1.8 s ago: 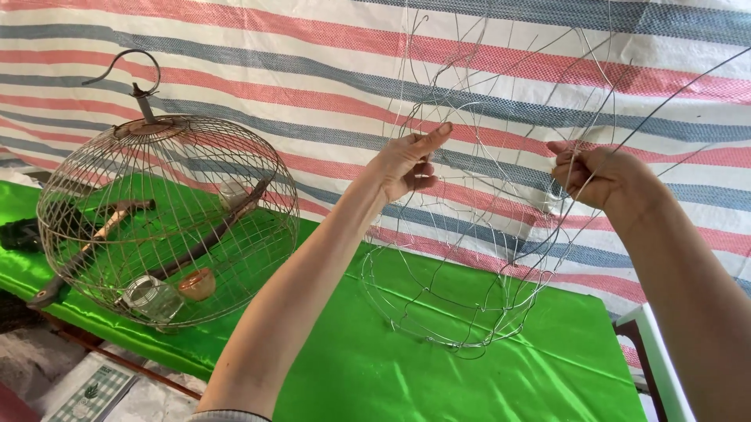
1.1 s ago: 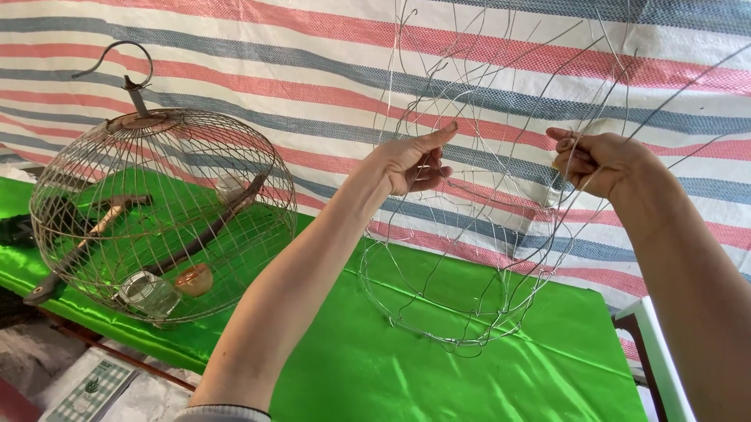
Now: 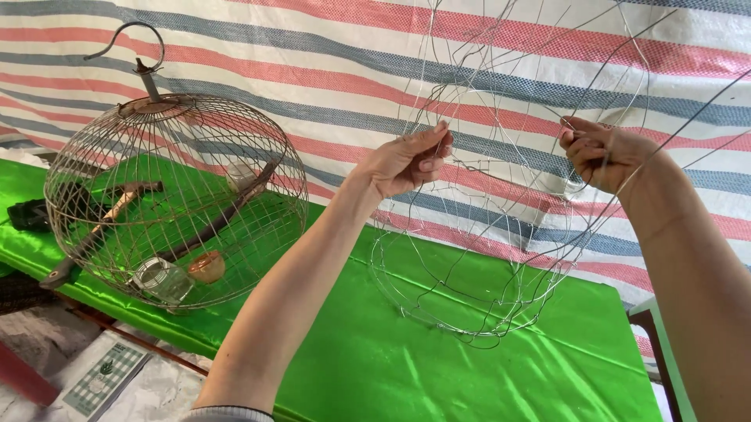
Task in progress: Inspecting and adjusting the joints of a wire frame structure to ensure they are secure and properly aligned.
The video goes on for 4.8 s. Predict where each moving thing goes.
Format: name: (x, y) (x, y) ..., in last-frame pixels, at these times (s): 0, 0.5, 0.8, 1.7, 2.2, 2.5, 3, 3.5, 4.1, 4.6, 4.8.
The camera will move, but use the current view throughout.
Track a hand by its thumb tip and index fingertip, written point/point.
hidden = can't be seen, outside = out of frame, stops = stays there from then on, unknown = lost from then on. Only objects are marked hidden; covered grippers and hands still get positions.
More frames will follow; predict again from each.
right hand: (570, 120)/(571, 130) (576, 139)/(564, 120) (580, 134)/(564, 127) (583, 132)/(567, 109) (567, 124)/(565, 125) (571, 130)/(561, 118) (581, 140)/(564, 119) (562, 123)/(545, 106) (561, 117)/(547, 103) (560, 118)/(539, 97) (556, 113)/(537, 99)

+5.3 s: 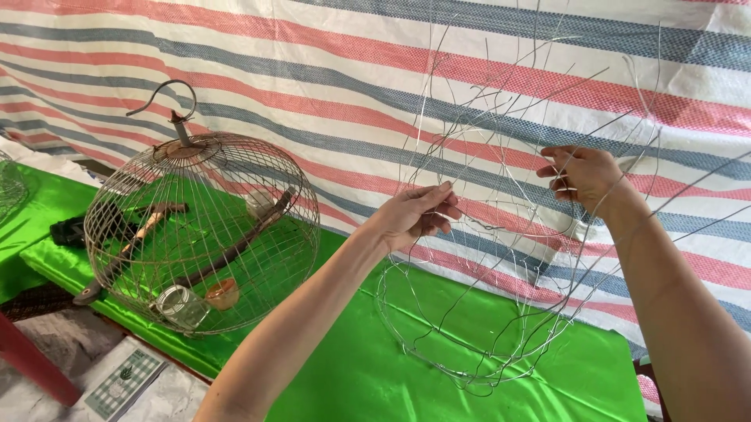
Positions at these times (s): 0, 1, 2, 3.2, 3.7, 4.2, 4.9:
unfinished silver wire cage frame: (493, 237) (495, 211) (504, 234) stops
right hand: (555, 155)/(542, 156) (568, 103)/(547, 119) (539, 161)/(535, 144) (541, 154)/(532, 149) (547, 155)/(530, 152) stops

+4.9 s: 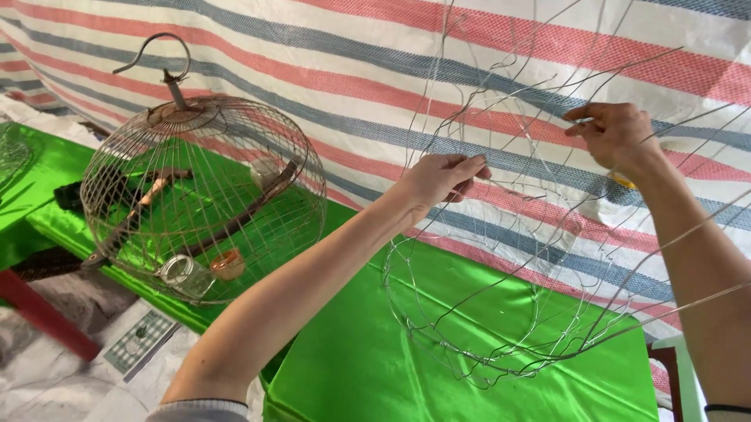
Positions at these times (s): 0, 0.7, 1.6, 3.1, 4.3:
right hand: (581, 128)/(566, 130) (581, 127)/(568, 124) (582, 126)/(566, 115) (589, 128)/(569, 121) (597, 127)/(571, 125)

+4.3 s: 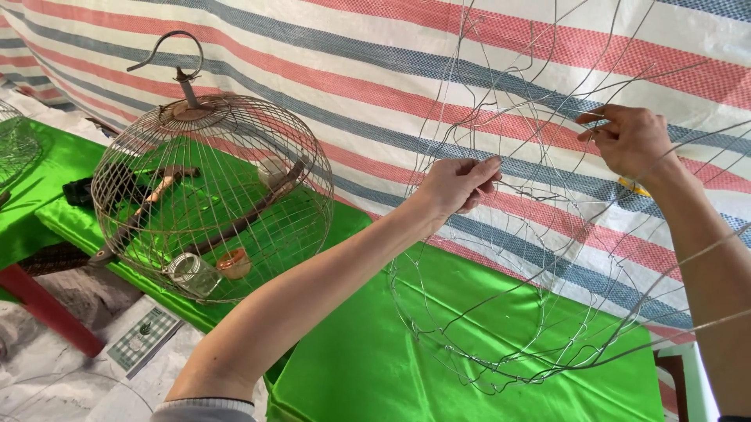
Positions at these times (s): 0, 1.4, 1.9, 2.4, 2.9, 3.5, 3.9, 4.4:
right hand: (606, 132)/(580, 129) (599, 132)/(583, 134) (604, 130)/(584, 127) (601, 133)/(577, 126) (600, 134)/(577, 122) (607, 133)/(579, 138) (609, 132)/(587, 155) (591, 139)/(581, 141)

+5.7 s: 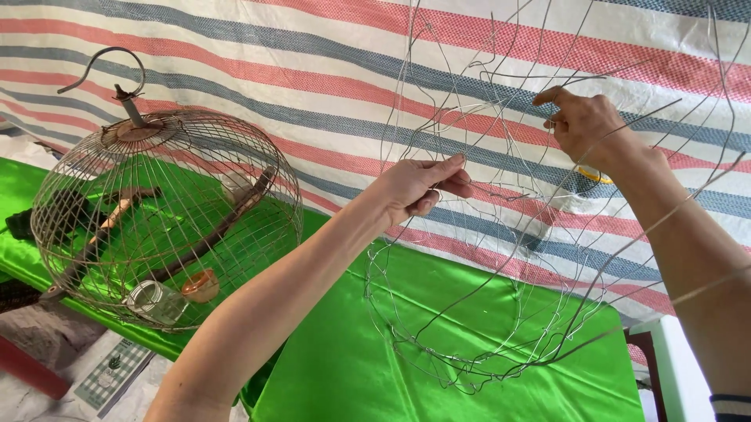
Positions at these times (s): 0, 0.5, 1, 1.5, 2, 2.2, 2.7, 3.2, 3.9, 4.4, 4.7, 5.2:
left hand: (461, 161)/(464, 182) (464, 162)/(468, 181) (462, 162)/(466, 180) (459, 159)/(463, 176) (464, 158)/(470, 175) (465, 156)/(470, 175) (465, 161)/(470, 178) (471, 164)/(474, 182) (476, 163)/(479, 182) (472, 158)/(475, 177) (477, 160)/(479, 180) (471, 164)/(483, 176)
right hand: (560, 116)/(541, 105) (553, 121)/(534, 115) (568, 138)/(534, 139) (567, 120)/(536, 107) (545, 122)/(548, 125) (540, 124)/(547, 129) (538, 128)/(547, 128) (541, 124)/(554, 121) (549, 120)/(559, 117) (539, 133)/(554, 117) (541, 135)/(559, 133) (539, 133)/(550, 134)

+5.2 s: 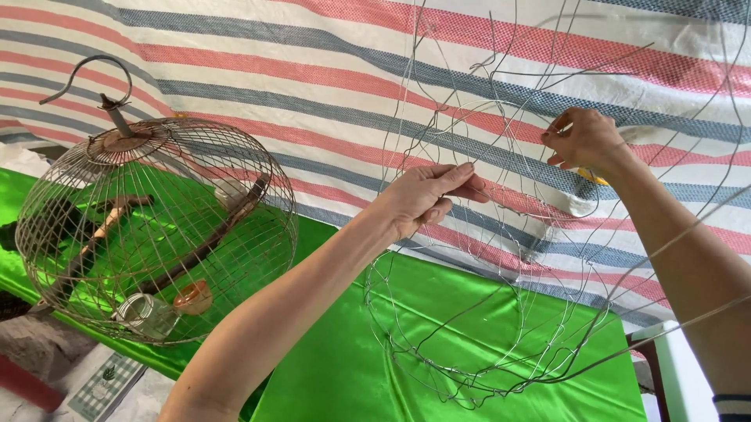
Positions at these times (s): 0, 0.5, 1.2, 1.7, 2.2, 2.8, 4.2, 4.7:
left hand: (468, 172)/(481, 185) (464, 170)/(476, 183) (466, 170)/(477, 185) (472, 172)/(483, 184) (474, 176)/(485, 185) (475, 171)/(474, 207) (483, 169)/(482, 203) (480, 178)/(479, 210)
right hand: (538, 138)/(549, 139) (545, 132)/(548, 139) (536, 133)/(529, 137) (554, 145)/(550, 140) (559, 134)/(552, 136) (552, 135)/(551, 136) (545, 142)/(539, 144) (549, 139)/(547, 145)

